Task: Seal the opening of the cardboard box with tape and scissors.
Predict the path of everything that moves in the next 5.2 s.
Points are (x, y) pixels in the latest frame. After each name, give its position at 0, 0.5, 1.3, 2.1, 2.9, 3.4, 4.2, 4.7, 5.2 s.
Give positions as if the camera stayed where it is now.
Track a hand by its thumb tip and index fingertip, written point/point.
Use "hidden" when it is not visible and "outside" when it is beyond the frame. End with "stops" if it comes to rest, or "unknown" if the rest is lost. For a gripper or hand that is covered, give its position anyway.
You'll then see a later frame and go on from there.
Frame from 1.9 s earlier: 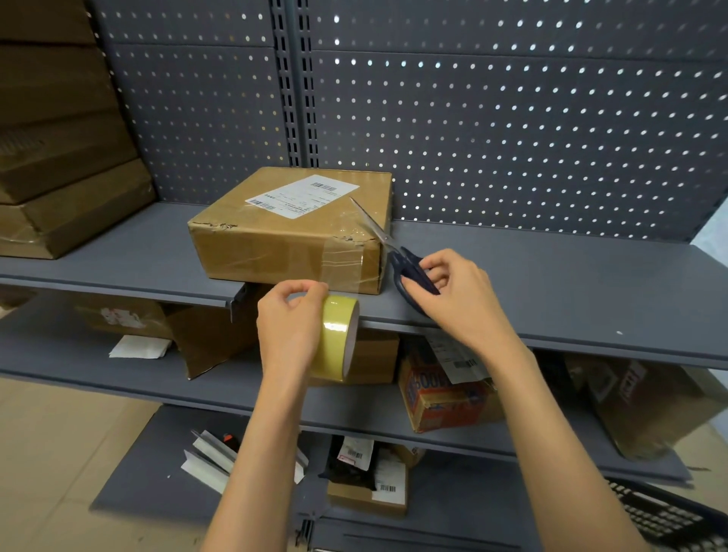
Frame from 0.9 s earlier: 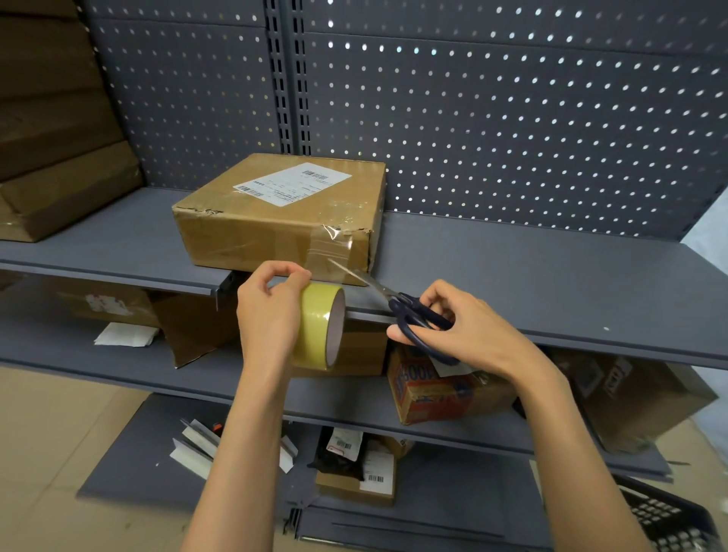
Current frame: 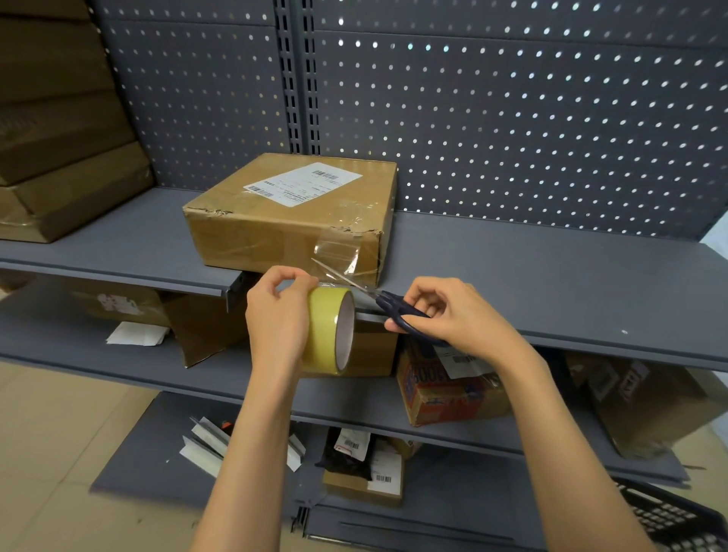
yellowish tape roll: (329, 330) (305, 325) (363, 321) (367, 329) (375, 315) (356, 320) (353, 348) (346, 287) (346, 279)
dark blue scissors: (382, 299) (356, 293) (436, 263) (417, 277) stops
left hand: (310, 275)/(315, 277) (282, 269)/(285, 275) (347, 261)/(348, 265) (357, 267)/(356, 277) (373, 284)/(347, 265) (378, 275)/(371, 314) (371, 300)/(370, 328) (352, 243)/(373, 253) (352, 231)/(371, 246)
right hand: (381, 324)/(404, 319) (356, 320)/(377, 310) (442, 277)/(457, 278) (379, 249)/(368, 237) (383, 252)/(372, 260) (379, 246)/(368, 251) (384, 189)/(370, 199) (375, 143)/(364, 153) (367, 168)/(361, 174)

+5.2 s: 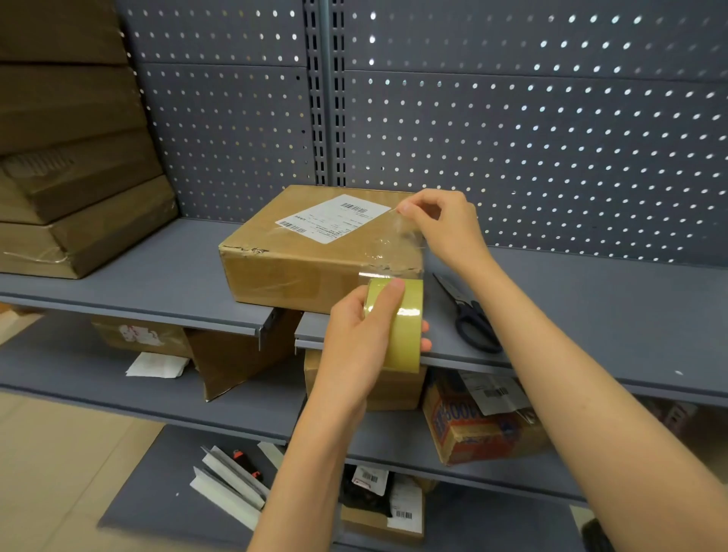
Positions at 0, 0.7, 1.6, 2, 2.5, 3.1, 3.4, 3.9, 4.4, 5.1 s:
yellowish tape roll: (395, 324) (393, 325) (398, 342) (394, 370) (390, 382) stops
left hand: (402, 276)/(419, 290) (399, 278)/(413, 293) (403, 300)/(418, 325) (396, 318)/(415, 350) (394, 332)/(370, 317) (386, 328)/(364, 318) (381, 329)/(372, 321) (387, 327)/(377, 319) (372, 321)/(377, 321) (375, 326)/(377, 322)
right hand: (403, 204)/(396, 210) (403, 228)/(405, 209) (380, 240)/(390, 251) (372, 240)/(390, 248) (374, 243)/(385, 235) (374, 244)/(386, 228) (374, 244)/(385, 226) (377, 242)/(390, 245) (374, 244)/(385, 240) (399, 233)/(394, 227)

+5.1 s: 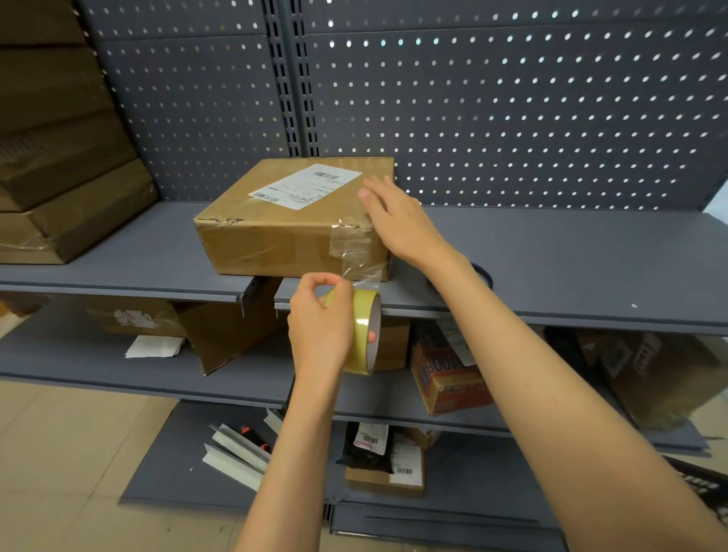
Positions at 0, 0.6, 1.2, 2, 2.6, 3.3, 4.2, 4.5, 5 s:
yellowish tape roll: (358, 330) (360, 331) (361, 333) (362, 331) (358, 334) (354, 341) (361, 326) (360, 328) (387, 319)
dark blue scissors: (482, 277) (444, 266) (433, 236) (445, 302) (418, 304) (412, 312) (470, 257) (460, 270) (464, 269)
left hand: (345, 281)/(347, 277) (346, 281)/(345, 277) (346, 280)/(349, 278) (343, 281)/(341, 276) (340, 281)/(340, 278) (331, 293)/(334, 289) (338, 271)/(338, 270) (345, 268)/(338, 271) (391, 280)/(367, 267)
right hand: (365, 192)/(362, 189) (441, 272)/(466, 277) (413, 272)/(440, 247) (435, 331)/(452, 309) (415, 325)/(434, 316) (408, 334)/(428, 322) (476, 261)/(486, 267) (472, 273)/(478, 277) (465, 259)/(474, 256)

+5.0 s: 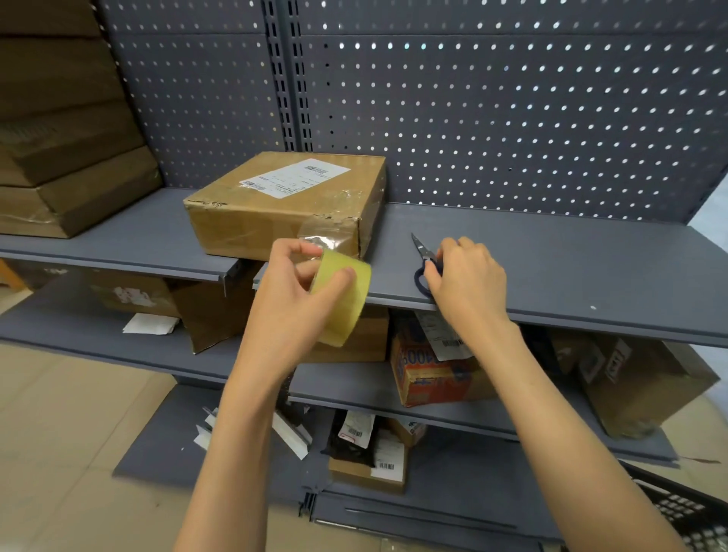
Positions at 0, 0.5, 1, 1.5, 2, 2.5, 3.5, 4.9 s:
yellowish tape roll: (339, 298) (207, 212) (159, 215) (164, 227) stops
left hand: (347, 263)/(324, 249) (221, 218)/(204, 181) (157, 226)/(151, 197) (165, 245)/(164, 217) (242, 202)/(258, 169) (323, 218)/(339, 193) (341, 232)/(347, 194) (345, 265)/(345, 191)
right hand: (432, 253)/(443, 251) (381, 201)/(394, 205) (290, 186)/(310, 188) (293, 199)/(312, 202) (342, 175)/(352, 196) (333, 205)/(338, 194) (346, 239)/(348, 187) (332, 218)/(341, 184)

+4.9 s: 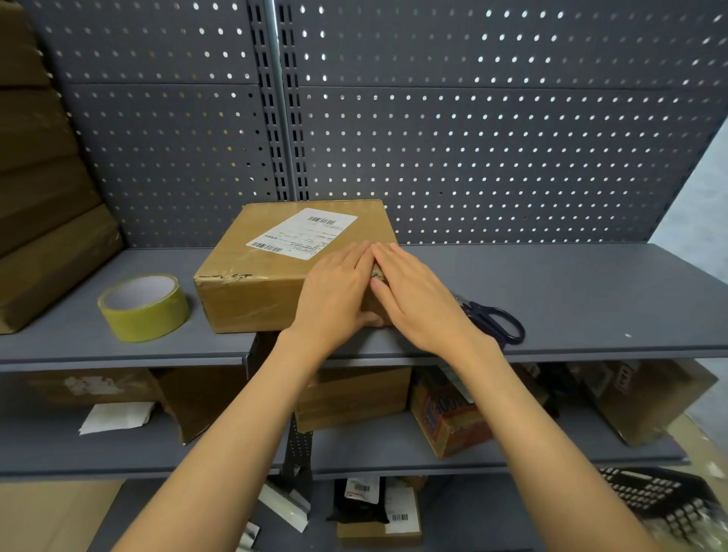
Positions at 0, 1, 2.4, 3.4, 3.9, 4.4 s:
cardboard box with white shipping label: (298, 264) (298, 264) (309, 263) (376, 213) (517, 204) (579, 209)
left hand: (382, 323)/(373, 245) (379, 324)/(361, 256) (230, 254)/(227, 264) (282, 205)/(289, 206) (444, 205)/(438, 208) (521, 207)/(504, 210)
right hand: (372, 277)/(372, 239) (390, 316)/(394, 242) (377, 253)/(404, 259) (475, 211)/(473, 216) (666, 189)/(620, 194) (726, 202)/(690, 210)

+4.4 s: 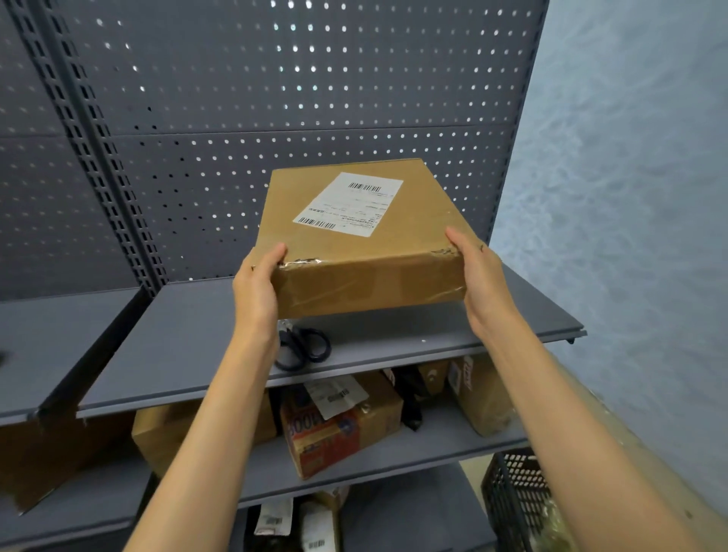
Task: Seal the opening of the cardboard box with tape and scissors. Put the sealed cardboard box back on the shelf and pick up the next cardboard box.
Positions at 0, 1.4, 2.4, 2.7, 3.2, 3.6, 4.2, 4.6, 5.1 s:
cardboard box with white shipping label: (362, 236) (447, 272) (437, 268) (437, 268) (437, 268) (437, 268) hidden hidden hidden
left hand: (278, 242)/(282, 243) (408, 269)/(393, 271) (423, 256)/(399, 251) (375, 257)/(356, 252) (180, 294)/(155, 294) outside outside outside outside
right hand: (444, 226)/(439, 231) (528, 257)/(518, 260) (528, 245)/(533, 232) (484, 242)/(482, 227) (318, 260)/(321, 244) (23, 316)/(48, 288) outside outside outside

